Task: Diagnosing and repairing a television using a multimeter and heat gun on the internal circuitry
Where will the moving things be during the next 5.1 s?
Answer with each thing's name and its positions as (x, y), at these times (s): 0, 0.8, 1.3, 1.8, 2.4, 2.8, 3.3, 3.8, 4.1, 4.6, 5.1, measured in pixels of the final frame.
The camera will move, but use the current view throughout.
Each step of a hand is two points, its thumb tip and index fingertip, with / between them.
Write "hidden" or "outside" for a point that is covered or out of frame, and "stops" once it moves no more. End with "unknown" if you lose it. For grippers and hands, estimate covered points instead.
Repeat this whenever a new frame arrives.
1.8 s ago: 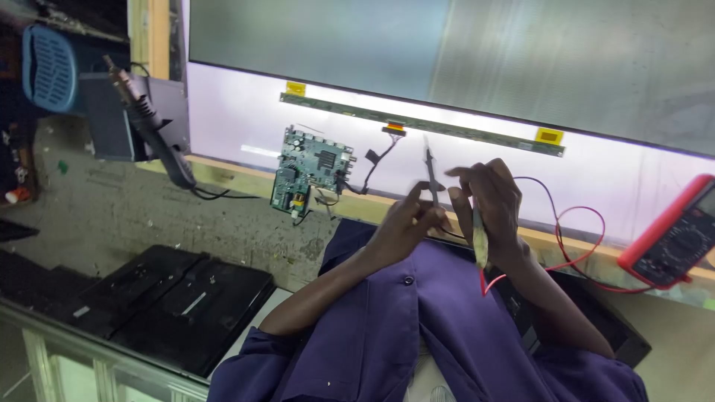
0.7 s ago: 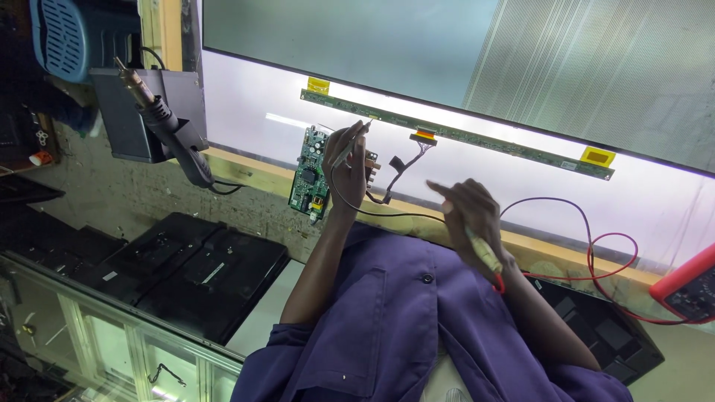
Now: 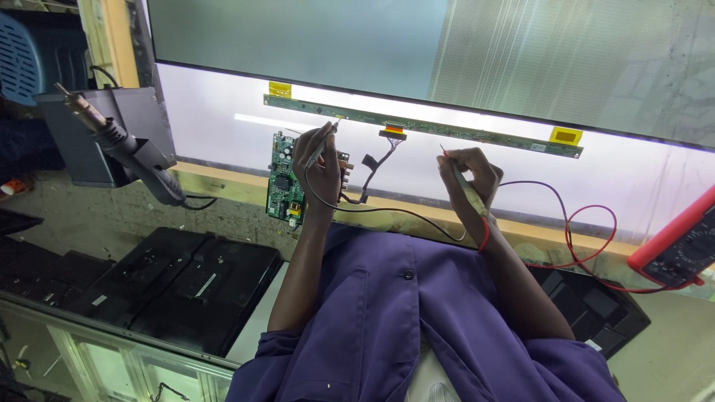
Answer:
black multimeter probe: (318, 146) (321, 144) (319, 147) (329, 147) (329, 143) (330, 142) (330, 142) (331, 141) (331, 140) (333, 140) (339, 146)
red multimeter probe with taped handle: (468, 191) (429, 169) (432, 176) (440, 171) (517, 197) (518, 197) (526, 198) (535, 199) (535, 197) (534, 197) (542, 202)
left hand: (332, 136)/(331, 125) (332, 132)/(333, 121) (317, 142)/(318, 128) (344, 136)/(344, 129) (341, 130)/(342, 121) (342, 130)/(344, 121) (343, 128)/(344, 119) (345, 129)/(347, 119) (342, 129)/(345, 118) (346, 129)/(347, 118) (351, 132)/(354, 127)
right hand: (440, 156)/(447, 154) (411, 139)/(413, 138) (418, 150)/(419, 140) (432, 143)/(433, 151) (514, 161)/(516, 161) (514, 161)/(515, 164) (522, 161)/(524, 164) (534, 163)/(533, 166) (533, 163)/(534, 164) (534, 162)/(533, 162) (542, 165)/(545, 171)

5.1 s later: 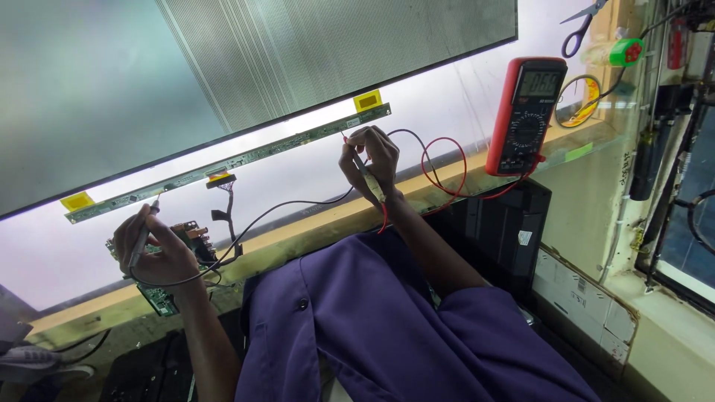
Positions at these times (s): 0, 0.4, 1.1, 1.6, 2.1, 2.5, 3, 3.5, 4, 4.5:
red multimeter probe with taped handle: (366, 175) (367, 178) (311, 187) (308, 183) (309, 184) (315, 186) (319, 185) (320, 188) (339, 178) (346, 177)
left hand: (144, 218)/(149, 208) (142, 217)/(142, 206) (131, 216)/(131, 203) (131, 216)/(130, 202) (135, 215)/(134, 201) (141, 213)/(148, 206) (147, 215)/(152, 204) (149, 215)/(149, 204) (144, 213)/(141, 202) (143, 212)/(140, 199)
right hand: (349, 142)/(350, 148) (347, 143)/(342, 146) (284, 161)/(283, 164) (286, 155)/(283, 159) (284, 156)/(279, 159) (294, 156)/(298, 166) (298, 154)/(303, 163) (297, 160)/(293, 163) (317, 149)/(317, 154) (325, 144)/(325, 150)

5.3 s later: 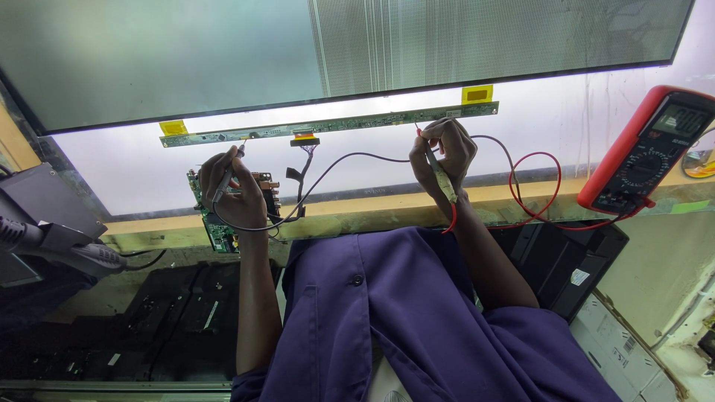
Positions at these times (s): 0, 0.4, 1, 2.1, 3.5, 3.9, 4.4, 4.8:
black multimeter probe: (226, 178) (227, 175) (234, 164) (234, 160) (231, 165) (232, 165) (238, 173) (241, 173)
red multimeter probe with taped handle: (438, 172) (439, 170) (439, 163) (446, 169) (421, 155) (421, 154) (430, 157) (432, 158)
left hand: (234, 159)/(235, 146) (236, 158)/(237, 145) (239, 150)/(240, 136) (240, 146)/(239, 134) (238, 147)/(237, 135) (239, 150)/(238, 137) (243, 158)/(243, 151) (248, 156)/(245, 150)
right hand: (422, 135)/(423, 138) (422, 135)/(424, 137) (419, 129)/(420, 132) (427, 134)/(430, 139) (405, 122)/(406, 127) (407, 118)/(404, 124) (422, 124)/(423, 129) (421, 125)/(423, 131)

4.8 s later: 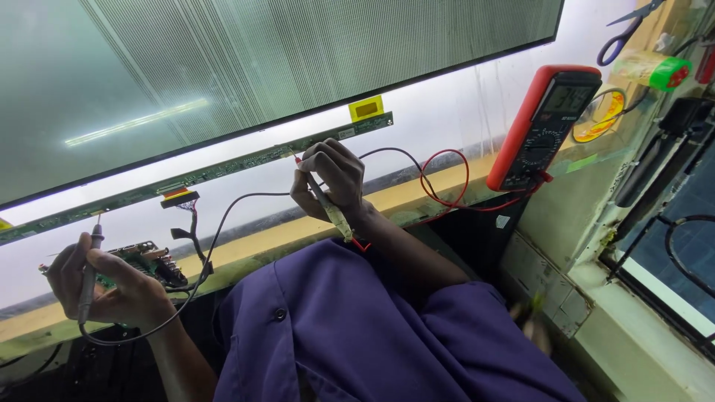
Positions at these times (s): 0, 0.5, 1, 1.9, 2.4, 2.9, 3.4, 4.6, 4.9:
black multimeter probe: (89, 274) (66, 292) (58, 318) (294, 335) (502, 210) hidden hidden hidden hidden
red multimeter probe with taped handle: (326, 202) (323, 208) (323, 212) (342, 329) (524, 228) (610, 40) outside outside outside
green TV main circuit board: (117, 277) (117, 277) (117, 277) (117, 277) (117, 277) (117, 277) (117, 277) (111, 274) (118, 258)
left hand: (89, 252)/(85, 239) (77, 252)/(83, 237) (75, 265)/(72, 250) (311, 304)/(302, 294) (270, 365)/(282, 345) (232, 357)/(242, 342) (174, 359)/(181, 340) (142, 345)/(149, 335) (143, 342)/(150, 333)
right hand: (305, 164)/(307, 175) (297, 159)/(305, 179) (297, 176)/(296, 185) (301, 351)/(272, 333) (501, 226)/(480, 189) (587, 48)/(635, 14) (569, 18)/outside (108, 288)/(96, 294) (95, 264)/(80, 262)

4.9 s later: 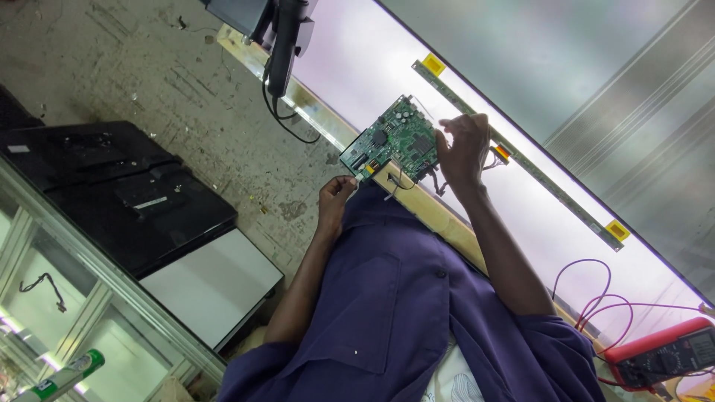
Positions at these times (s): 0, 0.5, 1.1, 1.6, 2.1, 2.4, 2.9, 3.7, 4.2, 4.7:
black power cord with white plug: (356, 180) (359, 182) (357, 179) (356, 179) (353, 181) (350, 180) (349, 180) (338, 185) (349, 186) hidden
left hand: (355, 179)/(357, 182) (356, 181)/(360, 185) (354, 179)/(358, 185) (356, 180)/(357, 181) (352, 183)/(351, 184) (350, 183)/(349, 185) (348, 183)/(348, 183) (337, 188)/(338, 186) (351, 187)/(348, 176) (332, 181)/(334, 177)
right hand: (442, 133)/(442, 126) (435, 136)/(437, 130) (435, 135)/(437, 132) (433, 133)/(437, 131) (432, 137)/(436, 138) (436, 134)/(441, 138) (436, 136)/(440, 138) (432, 136)/(437, 138) (430, 141)/(435, 139) (431, 134)/(435, 132)

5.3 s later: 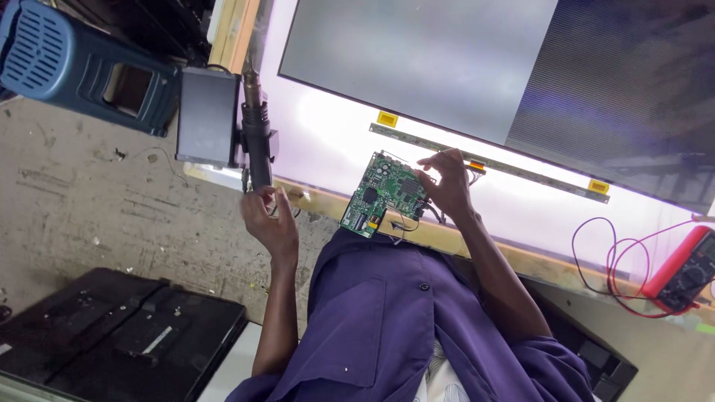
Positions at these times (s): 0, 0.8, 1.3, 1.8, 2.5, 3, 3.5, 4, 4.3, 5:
black heat gun handpiece: (257, 138) (253, 139) (370, 165) (354, 174) (406, 188) (427, 206) (398, 214) (395, 199) (388, 222) (318, 265)
left hand: (277, 188)/(275, 193) (276, 172)/(250, 166) (369, 194)/(348, 175) (347, 214)/(339, 198) (431, 240)/(405, 191) (476, 256)/(433, 206) (444, 273)/(404, 226) (441, 261)/(403, 217) (427, 291)/(383, 230) (345, 333)/(300, 286)
right hand: (419, 172)/(419, 165) (431, 172)/(429, 165) (354, 188)/(350, 183) (372, 196)/(362, 186) (506, 220)/(498, 209) (593, 232)/(597, 223) (548, 237)/(549, 232) (619, 254)/(617, 251) (577, 244)/(578, 239) (409, 159)/(409, 158)

